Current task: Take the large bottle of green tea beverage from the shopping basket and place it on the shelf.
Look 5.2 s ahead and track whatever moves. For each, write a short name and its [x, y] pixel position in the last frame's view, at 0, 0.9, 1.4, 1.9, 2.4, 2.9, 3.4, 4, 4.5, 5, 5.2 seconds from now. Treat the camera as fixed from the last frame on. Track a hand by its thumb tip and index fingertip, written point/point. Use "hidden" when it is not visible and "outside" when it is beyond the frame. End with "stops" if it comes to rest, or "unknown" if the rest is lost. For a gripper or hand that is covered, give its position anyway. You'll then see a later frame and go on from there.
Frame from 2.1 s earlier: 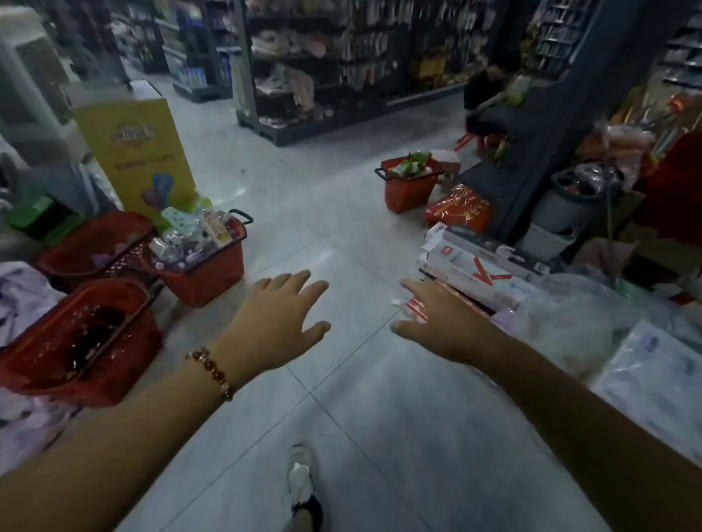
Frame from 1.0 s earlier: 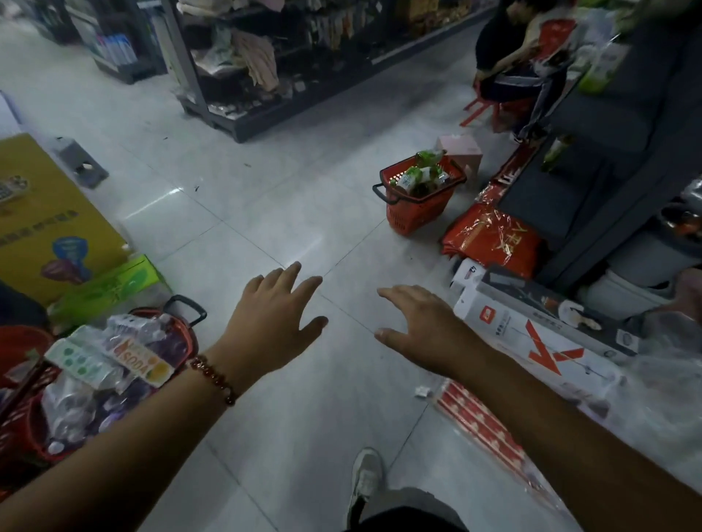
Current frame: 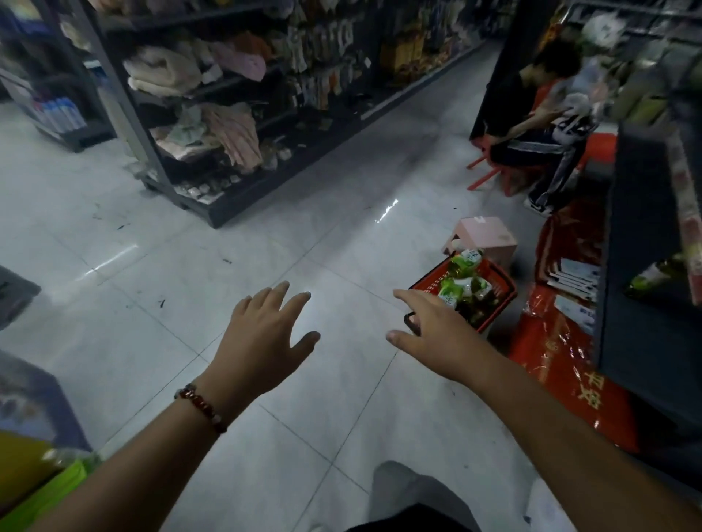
large green tea bottle: hidden hidden hidden [466, 255] [466, 255] [466, 255] [466, 255] [473, 251] [505, 219] [559, 189] [578, 179]
left hand: [317, 335]/[305, 292] [398, 149]/[399, 137] [433, 125]/[437, 123] [514, 133]/[525, 139] [555, 168]/[562, 184] [497, 224]/[497, 237] [474, 244]/[475, 256] [473, 243]/[475, 250] [509, 211]/[519, 208] [549, 179]/[581, 190] [576, 180]/[600, 179]
right hand: [385, 330]/[393, 287] [429, 155]/[437, 146] [455, 129]/[464, 131] [519, 154]/[535, 162] [537, 187]/[553, 203] [485, 224]/[482, 239] [467, 245]/[473, 261] [465, 249]/[474, 261] [494, 223]/[495, 231] [552, 191]/[555, 194] [567, 173]/[572, 181]

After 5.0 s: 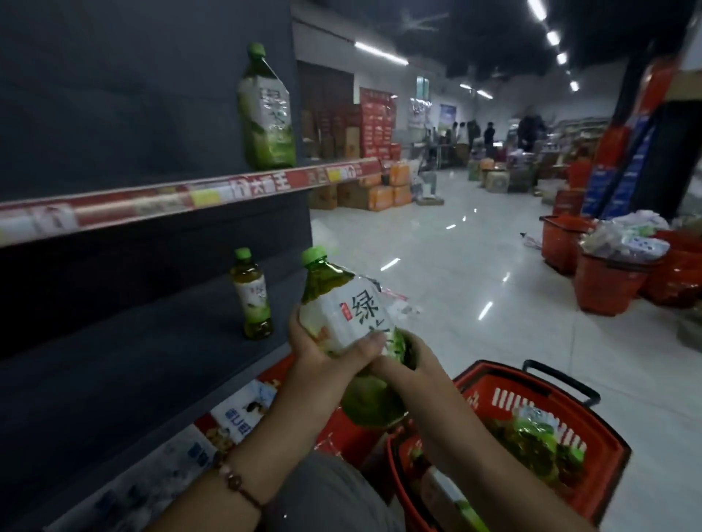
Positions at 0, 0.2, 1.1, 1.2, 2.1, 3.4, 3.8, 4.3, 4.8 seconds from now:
large green tea bottle: [351, 340] [302, 303] [205, 100] [210, 105] [218, 120] hidden hidden hidden hidden
large green tea bottle: [508, 482] [508, 482] [508, 482] [508, 482] [508, 482] [508, 482] [493, 471] [505, 468] [472, 437]
left hand: [392, 335]/[318, 290] [320, 292]/[276, 255] [225, 104]/[182, 54] [231, 111]/[184, 60] [236, 135]/[186, 89] [478, 478]/[475, 434] [463, 476]/[461, 436] [458, 476]/[457, 438] [482, 482]/[444, 399]
right hand: [361, 362]/[371, 336] [316, 327]/[332, 296] [221, 118]/[216, 112] [228, 119]/[222, 107] [225, 148]/[231, 131] [489, 507]/[501, 441] [476, 483]/[506, 436] [491, 481]/[517, 435] [464, 431]/[476, 417]

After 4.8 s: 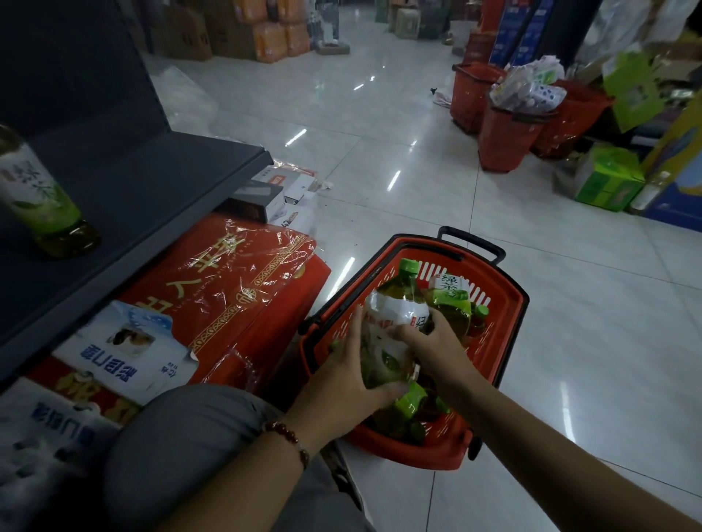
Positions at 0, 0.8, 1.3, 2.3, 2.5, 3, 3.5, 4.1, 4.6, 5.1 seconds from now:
large green tea bottle: [393, 329] [241, 254] hidden hidden hidden hidden hidden hidden hidden hidden
large green tea bottle: [406, 400] [406, 400] [406, 400] [406, 400] [406, 400] [406, 400] [406, 400] [406, 400] [406, 400] [372, 367]
left hand: [406, 384]/[360, 298] [242, 274]/[193, 205] unknown
right hand: [385, 330]/[397, 308] [262, 272]/[261, 247] unknown

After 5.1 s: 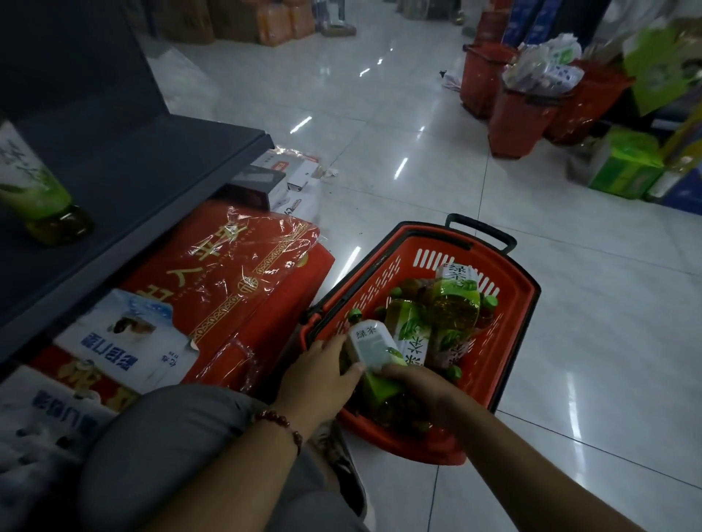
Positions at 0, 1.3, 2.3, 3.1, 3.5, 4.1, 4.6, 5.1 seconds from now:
large green tea bottle: [376, 360] outside hidden hidden hidden hidden hidden hidden
large green tea bottle: [454, 296] [454, 296] [454, 296] [454, 296] [454, 296] [454, 296] [451, 298] [436, 308]
left hand: [364, 357]/[352, 326] outside unknown
right hand: [372, 371]/[380, 374] outside unknown

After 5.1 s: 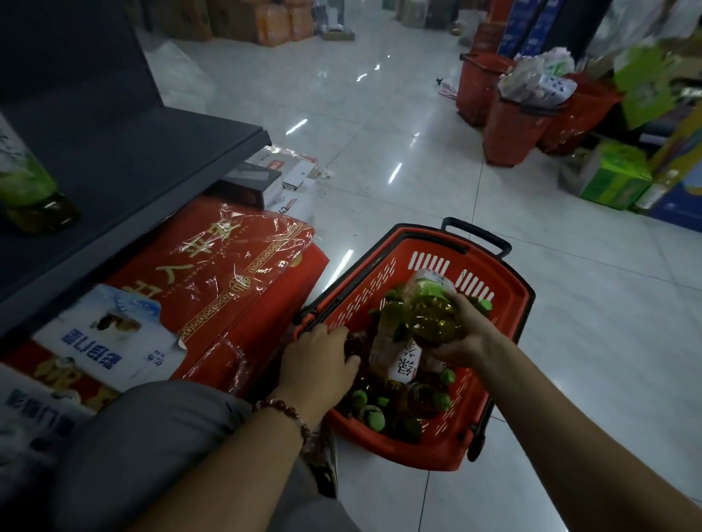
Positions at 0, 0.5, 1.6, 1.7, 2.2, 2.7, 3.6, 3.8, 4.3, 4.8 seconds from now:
large green tea bottle: [431, 309] [359, 307] hidden hidden hidden hidden hidden hidden hidden hidden
large green tea bottle: [396, 349] [396, 349] [396, 349] [396, 349] [396, 349] [396, 349] [396, 349] [392, 346] [392, 338] [381, 361]
left hand: [360, 349]/[348, 322] [334, 286]/[303, 269] unknown
right hand: [434, 288]/[424, 321] [370, 298]/[363, 317] unknown

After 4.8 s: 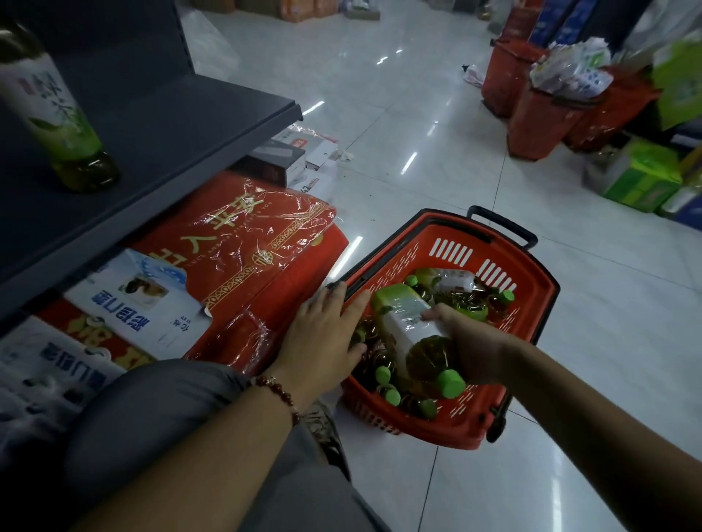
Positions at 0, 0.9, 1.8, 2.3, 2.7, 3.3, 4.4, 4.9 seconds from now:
large green tea bottle: [415, 338] [254, 246] hidden hidden hidden hidden hidden hidden
left hand: [369, 339]/[368, 279] [295, 314]/[241, 220] unknown
right hand: [417, 313]/[408, 335] [312, 300]/[270, 220] unknown

